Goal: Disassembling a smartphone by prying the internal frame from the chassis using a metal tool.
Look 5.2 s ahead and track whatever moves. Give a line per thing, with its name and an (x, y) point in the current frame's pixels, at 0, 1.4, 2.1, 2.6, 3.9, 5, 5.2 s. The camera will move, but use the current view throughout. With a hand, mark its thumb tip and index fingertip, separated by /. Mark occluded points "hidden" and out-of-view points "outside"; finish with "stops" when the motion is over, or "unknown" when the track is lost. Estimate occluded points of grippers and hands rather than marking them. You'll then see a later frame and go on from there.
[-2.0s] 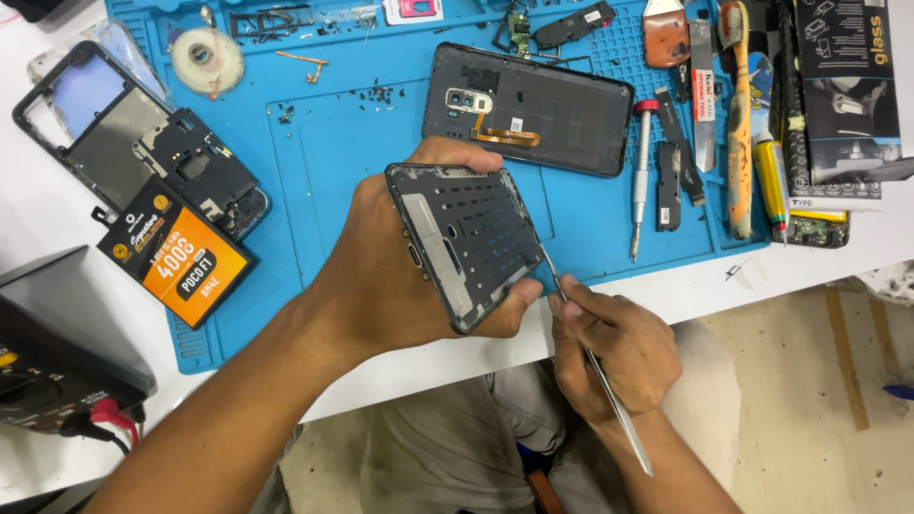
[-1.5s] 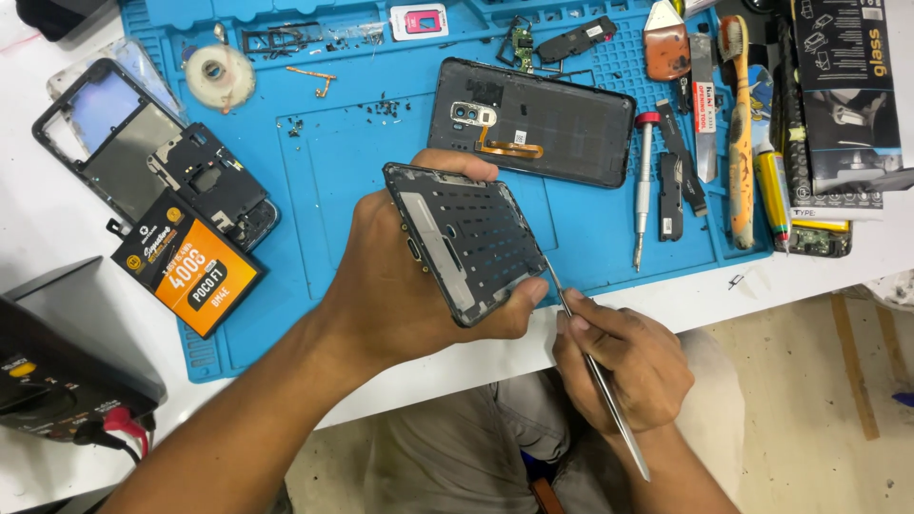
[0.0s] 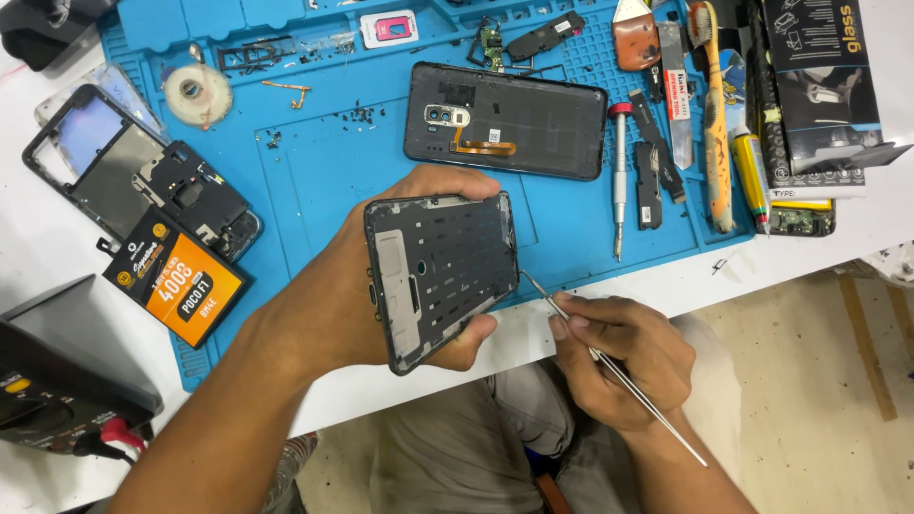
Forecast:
black slotted phone frame: (444, 273) (428, 245) (411, 236) (406, 230) (409, 230) (411, 233) (417, 237)
long metal tweezers: (617, 370) (744, 359) (741, 389) (733, 372) (743, 370) (774, 389) (752, 393)
left hand: (488, 326)/(490, 192) (473, 327)/(499, 183) (451, 335)/(492, 178) (432, 327)/(478, 165) (438, 326)/(484, 170) (438, 327)/(488, 177) (449, 331)/(491, 180)
right hand: (558, 316)/(576, 333) (666, 336)/(654, 299) (644, 368)/(609, 357) (644, 352)/(623, 346) (618, 364)/(631, 337) (661, 403)/(619, 392) (674, 388)/(616, 373)

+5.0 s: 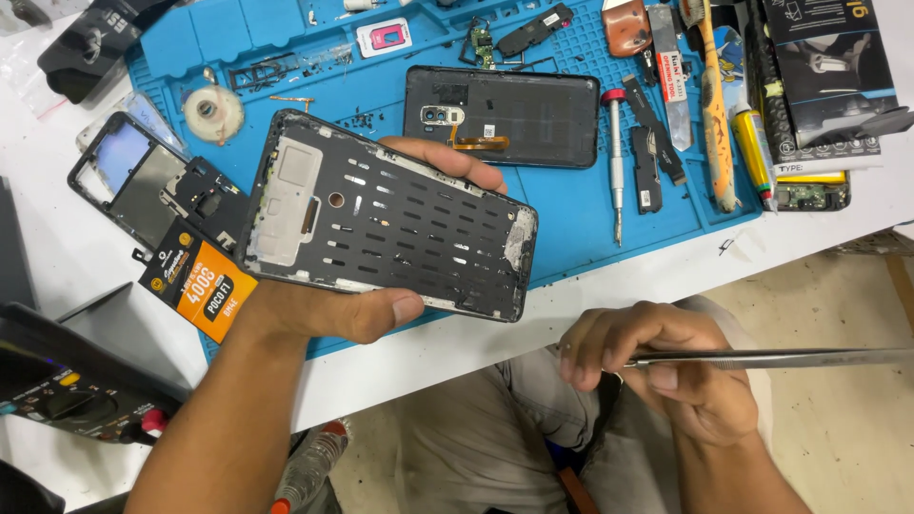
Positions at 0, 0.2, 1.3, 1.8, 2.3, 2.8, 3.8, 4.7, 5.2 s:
black slotted phone frame: (393, 221) (399, 224) (438, 240) (436, 241) (438, 244) (434, 237) (424, 228) stops
long metal tweezers: (764, 358) (742, 363) (637, 351) (609, 361) (584, 338) (599, 329) (592, 327) stops
left hand: (418, 304)/(467, 166) (430, 308)/(470, 169) (472, 315)/(490, 197) (473, 322)/(491, 203) (475, 322)/(482, 202) (470, 315)/(479, 202) (457, 303)/(478, 194) (454, 295)/(476, 191) (457, 295)/(477, 192)
right hand: (654, 378)/(613, 369) (665, 361)/(610, 352) (557, 291)/(577, 303) (549, 302)/(571, 317) (538, 274)/(552, 288) (546, 268)/(558, 281) (542, 267)/(554, 277) stops

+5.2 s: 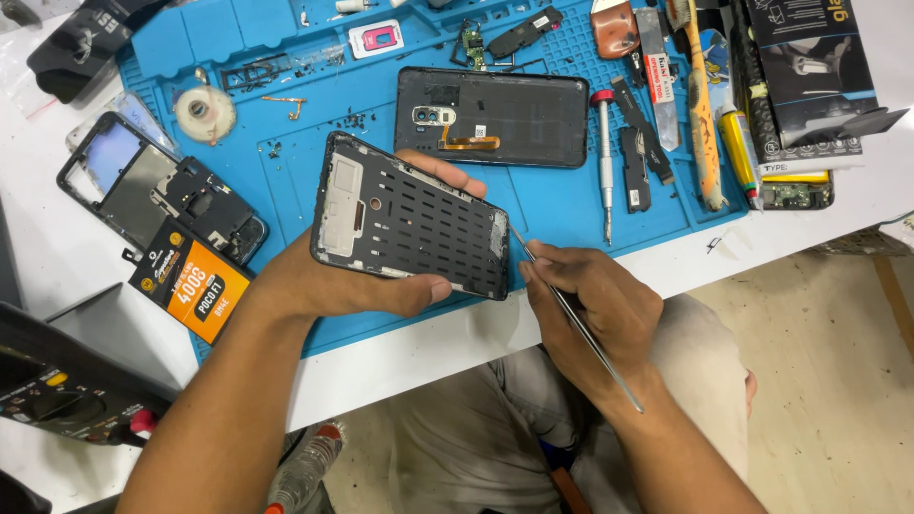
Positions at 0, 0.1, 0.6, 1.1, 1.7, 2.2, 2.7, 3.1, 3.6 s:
black slotted phone frame: (413, 220) (414, 220) (413, 220) (414, 221) (419, 226) (420, 228) (419, 228) (415, 224) (383, 205)
long metal tweezers: (577, 321) (582, 322) (582, 323) (587, 323) (587, 323) (585, 320) (570, 316) (575, 311) (588, 268)
left hand: (448, 289)/(467, 188) (447, 288)/(466, 187) (448, 289)/(465, 186) (450, 293)/(467, 188) (455, 304)/(473, 194) (453, 304)/(472, 194) (453, 304)/(474, 198) (449, 295)/(464, 190) (426, 260)/(437, 174)
right hand: (530, 261)/(545, 276) (534, 262)/(545, 275) (534, 264)/(546, 277) (537, 261)/(550, 276) (534, 260)/(549, 274) (534, 256)/(550, 272) (525, 251)/(539, 268) (525, 253)/(538, 261) (565, 287)/(592, 296)

